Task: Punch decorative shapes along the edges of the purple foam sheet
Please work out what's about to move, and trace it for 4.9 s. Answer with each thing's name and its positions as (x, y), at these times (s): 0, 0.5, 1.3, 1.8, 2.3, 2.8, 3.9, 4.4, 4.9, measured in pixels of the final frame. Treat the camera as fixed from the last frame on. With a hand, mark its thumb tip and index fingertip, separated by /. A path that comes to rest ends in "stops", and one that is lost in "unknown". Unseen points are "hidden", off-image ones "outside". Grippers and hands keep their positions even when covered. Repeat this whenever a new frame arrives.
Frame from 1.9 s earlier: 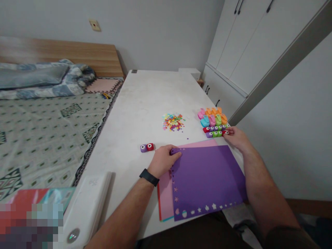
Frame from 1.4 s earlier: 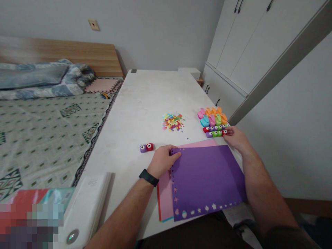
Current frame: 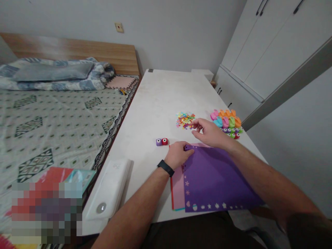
red craft punch: (165, 142) (165, 141) (186, 130) (203, 141) (201, 144) stops
purple foam sheet: (219, 177) (219, 177) (219, 177) (219, 177) (215, 177) (215, 177) (212, 177) stops
left hand: (193, 150)/(192, 149) (192, 150)/(193, 142) (194, 150)/(192, 150) (193, 148)/(192, 147) (193, 148)/(192, 148) (193, 147)/(192, 147) (195, 146)/(192, 147) (196, 145)/(193, 147) (196, 148)/(195, 150)
right hand: (193, 132)/(191, 126) (165, 143)/(163, 138) (188, 131)/(188, 128) (203, 145)/(198, 138) (203, 149)/(197, 142) (204, 150)/(198, 143) (202, 151)/(196, 145) stops

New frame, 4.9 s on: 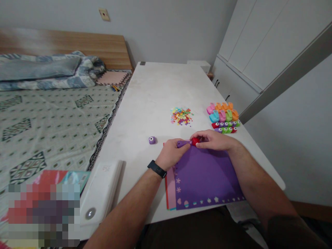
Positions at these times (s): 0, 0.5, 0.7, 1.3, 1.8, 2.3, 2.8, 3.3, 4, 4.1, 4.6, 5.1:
left hand: (191, 145)/(190, 147) (191, 144)/(190, 147) (190, 144)/(191, 146) (189, 143)/(189, 145) (189, 142)/(188, 146) (189, 143)/(188, 146) (189, 143)/(188, 146) (190, 143)/(189, 147) (197, 148)/(192, 146) stops

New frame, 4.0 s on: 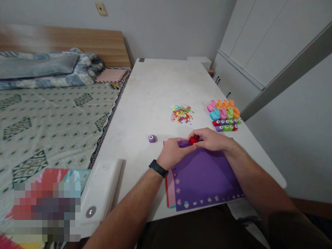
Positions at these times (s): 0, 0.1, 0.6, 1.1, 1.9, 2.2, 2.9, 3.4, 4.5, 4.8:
left hand: (197, 146)/(193, 145) (197, 146)/(192, 144) (196, 146)/(191, 143) (196, 145)/(190, 143) (195, 147)/(191, 145) (191, 144)/(188, 148) stops

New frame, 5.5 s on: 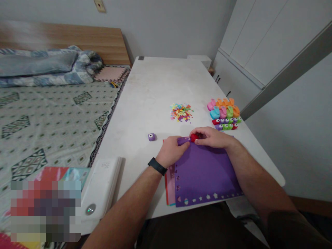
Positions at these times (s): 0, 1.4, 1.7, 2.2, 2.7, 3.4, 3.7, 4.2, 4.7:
red craft punch: (194, 137) (194, 136) (193, 135) (195, 130) (201, 133) stops
left hand: (190, 143)/(188, 147) (190, 143)/(188, 146) (189, 143)/(188, 147) (189, 143)/(188, 146) (190, 142)/(189, 145) (190, 143)/(189, 145) (191, 143)/(190, 145) (195, 140)/(192, 142) (195, 141)/(194, 140)
right hand: (195, 143)/(191, 140) (194, 142)/(190, 139) (194, 140)/(191, 137) (195, 135)/(192, 131) (198, 130)/(197, 132) (196, 139)/(194, 139) stops

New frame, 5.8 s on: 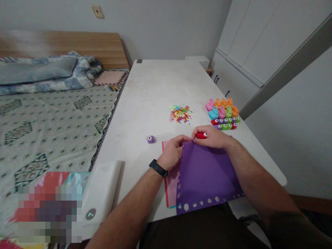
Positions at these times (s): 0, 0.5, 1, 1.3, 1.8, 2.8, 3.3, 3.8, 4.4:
red craft punch: (201, 136) (200, 136) (200, 136) (200, 134) (198, 134) (191, 119) (210, 123) (250, 126) (245, 125)
left hand: (197, 149)/(193, 144) (196, 146)/(192, 145) (194, 146)/(190, 144) (192, 140)/(190, 142) (191, 139)/(193, 142) (184, 149)/(189, 142) (183, 148)/(188, 143) stops
right hand: (195, 142)/(193, 141) (196, 142)/(193, 141) (195, 141)/(193, 141) (194, 140)/(192, 139) (192, 139)/(191, 138) (186, 119)/(186, 121) (206, 127)/(206, 120) (242, 126)/(245, 121) (241, 129)/(241, 123)

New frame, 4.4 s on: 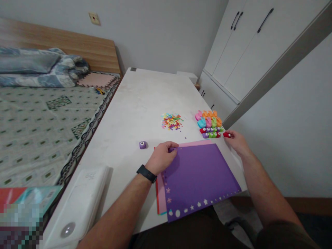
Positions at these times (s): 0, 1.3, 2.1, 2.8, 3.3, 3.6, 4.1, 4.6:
purple craft punch: (143, 145) (143, 145) (143, 145) (142, 143) (178, 131) (184, 142) stops
right hand: (225, 138)/(225, 132) (223, 138)/(224, 133) (178, 132)/(175, 126) (142, 144)/(141, 142) (177, 135)/(177, 127) (186, 147)/(181, 139) (186, 148)/(181, 140) (187, 150)/(181, 142)

